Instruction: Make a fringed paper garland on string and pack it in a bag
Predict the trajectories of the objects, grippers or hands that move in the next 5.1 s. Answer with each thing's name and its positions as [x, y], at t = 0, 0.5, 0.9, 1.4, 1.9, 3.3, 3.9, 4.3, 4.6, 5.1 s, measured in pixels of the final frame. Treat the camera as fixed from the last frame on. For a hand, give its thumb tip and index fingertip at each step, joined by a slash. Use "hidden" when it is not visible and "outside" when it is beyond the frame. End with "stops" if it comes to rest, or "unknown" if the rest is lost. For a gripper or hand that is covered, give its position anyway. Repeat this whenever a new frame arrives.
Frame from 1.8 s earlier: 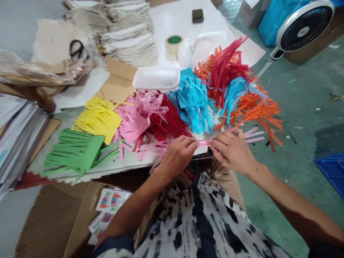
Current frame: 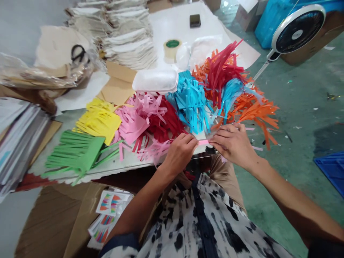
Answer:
pink fringed paper tassel: [203, 142] [201, 141] [198, 141] [199, 141] [199, 156] [172, 161] [159, 160] [148, 155] [149, 159] [155, 152]
left hand: [199, 145]/[199, 146] [194, 142]/[193, 144] [187, 141]/[183, 143] [194, 147]/[198, 145] [197, 163]/[203, 161] [178, 144]/[175, 150] [171, 138]/[170, 141] [158, 133]/[158, 130] [156, 134]/[159, 133] [174, 148]/[174, 148]
right hand: [211, 142]/[210, 142] [210, 139]/[212, 139] [211, 137]/[214, 136] [207, 144]/[203, 144] [206, 160]/[199, 157] [173, 139]/[164, 138] [165, 127]/[166, 135] [164, 90]/[163, 87] [165, 85]/[163, 84] [172, 141]/[178, 142]

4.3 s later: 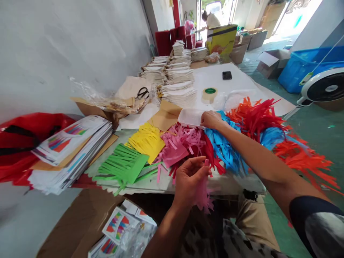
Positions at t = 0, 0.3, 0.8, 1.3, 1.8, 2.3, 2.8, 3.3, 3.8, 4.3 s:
pink fringed paper tassel: [203, 186] [203, 190] [215, 182] [219, 198] [224, 206] [226, 203] [236, 203] [241, 185] [239, 109] [235, 120]
left hand: [210, 166]/[205, 162] [205, 166]/[205, 165] [227, 185]/[227, 185] [243, 200]/[243, 201] [248, 207]/[247, 207] [253, 209]/[243, 192] [260, 204]/[255, 209] [242, 191]/[235, 203] [212, 189]/[214, 191] [221, 191]/[224, 199]
right hand: [203, 124]/[202, 121] [205, 121]/[203, 119] [230, 179]/[232, 180] [242, 200]/[247, 198] [250, 204]/[255, 208] [251, 200]/[252, 200] [257, 199]/[258, 205] [259, 150]/[258, 153] [242, 127]/[242, 126] [240, 141]/[239, 141]

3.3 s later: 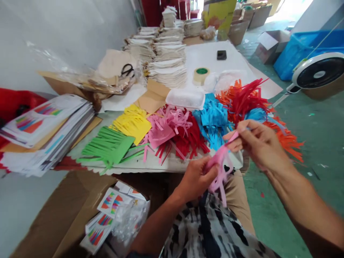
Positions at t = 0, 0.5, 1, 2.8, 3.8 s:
pink fringed paper tassel: [220, 162] [227, 90] [223, 103] stops
pink fringed paper tassel: hidden hidden hidden [159, 134] [151, 137]
left hand: [219, 165]/[212, 176] [192, 165]/[195, 167] [201, 166]/[202, 173] [157, 145]/[158, 141] [142, 147]/[145, 145]
right hand: [236, 126]/[236, 131] [227, 108]/[226, 106] [222, 121]/[222, 121] [152, 189]/[145, 191] [158, 142]/[160, 143]

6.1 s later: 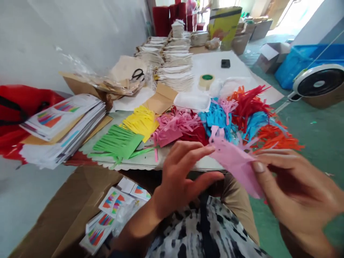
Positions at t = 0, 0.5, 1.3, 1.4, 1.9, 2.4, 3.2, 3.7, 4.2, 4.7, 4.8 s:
pink fringed paper tassel: hidden [252, 213] [221, 158] [223, 159] [220, 160] [218, 161] [217, 159] [225, 160] [220, 160] [227, 164] [226, 165]
left hand: [220, 172]/[213, 152] [246, 209]/[231, 205] [224, 181]/[227, 162] [219, 176]/[225, 164] [212, 170]/[214, 170] [206, 158]/[204, 162] [207, 150]/[201, 151] [228, 183]/[228, 165] [207, 171]/[211, 168] [226, 180]/[228, 169] [221, 178]/[227, 170]

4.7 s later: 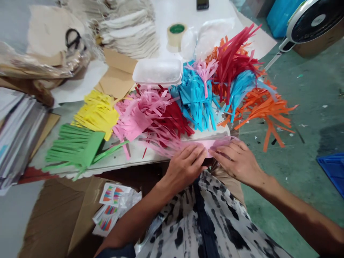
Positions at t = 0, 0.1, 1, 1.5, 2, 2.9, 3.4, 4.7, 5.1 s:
pink fringed paper tassel: [207, 147] [206, 148] [201, 146] [193, 148] [204, 145] [196, 144] [203, 143] [202, 149] [201, 157]
left hand: [206, 165]/[208, 153] [202, 163]/[207, 154] [189, 146]/[184, 151] [176, 144]/[169, 149] [202, 149]/[201, 148] [182, 144]/[176, 148] [200, 146]/[200, 148] [196, 158]/[202, 150] [198, 164]/[203, 158]
right hand: [218, 156]/[210, 151] [221, 157]/[211, 154] [214, 140]/[219, 142] [216, 152]/[206, 147] [213, 146]/[212, 145] [215, 147]/[208, 146] [211, 145]/[209, 143] [209, 154]/[204, 149] [210, 159]/[197, 160]

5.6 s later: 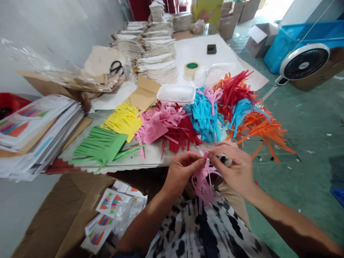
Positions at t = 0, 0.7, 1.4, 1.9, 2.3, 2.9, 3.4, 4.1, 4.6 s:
pink fringed paper tassel: [204, 176] [174, 162] [165, 163] [167, 166] [168, 164] [170, 171] [171, 173] [176, 169] [185, 162]
left hand: [206, 161]/[205, 163] [178, 148]/[177, 150] [163, 148]/[165, 149] [165, 151]/[168, 152] [172, 156]/[175, 158] [180, 164]/[183, 164] [184, 166]/[183, 164] [188, 163]/[182, 164] [194, 161]/[198, 166]
right hand: [209, 154]/[206, 155] [175, 134]/[179, 139] [184, 104]/[185, 103] [185, 98]/[185, 98] [171, 151]/[176, 152] [180, 161]/[181, 160] [182, 162]/[184, 163] [186, 162]/[189, 160] [195, 155]/[198, 159]

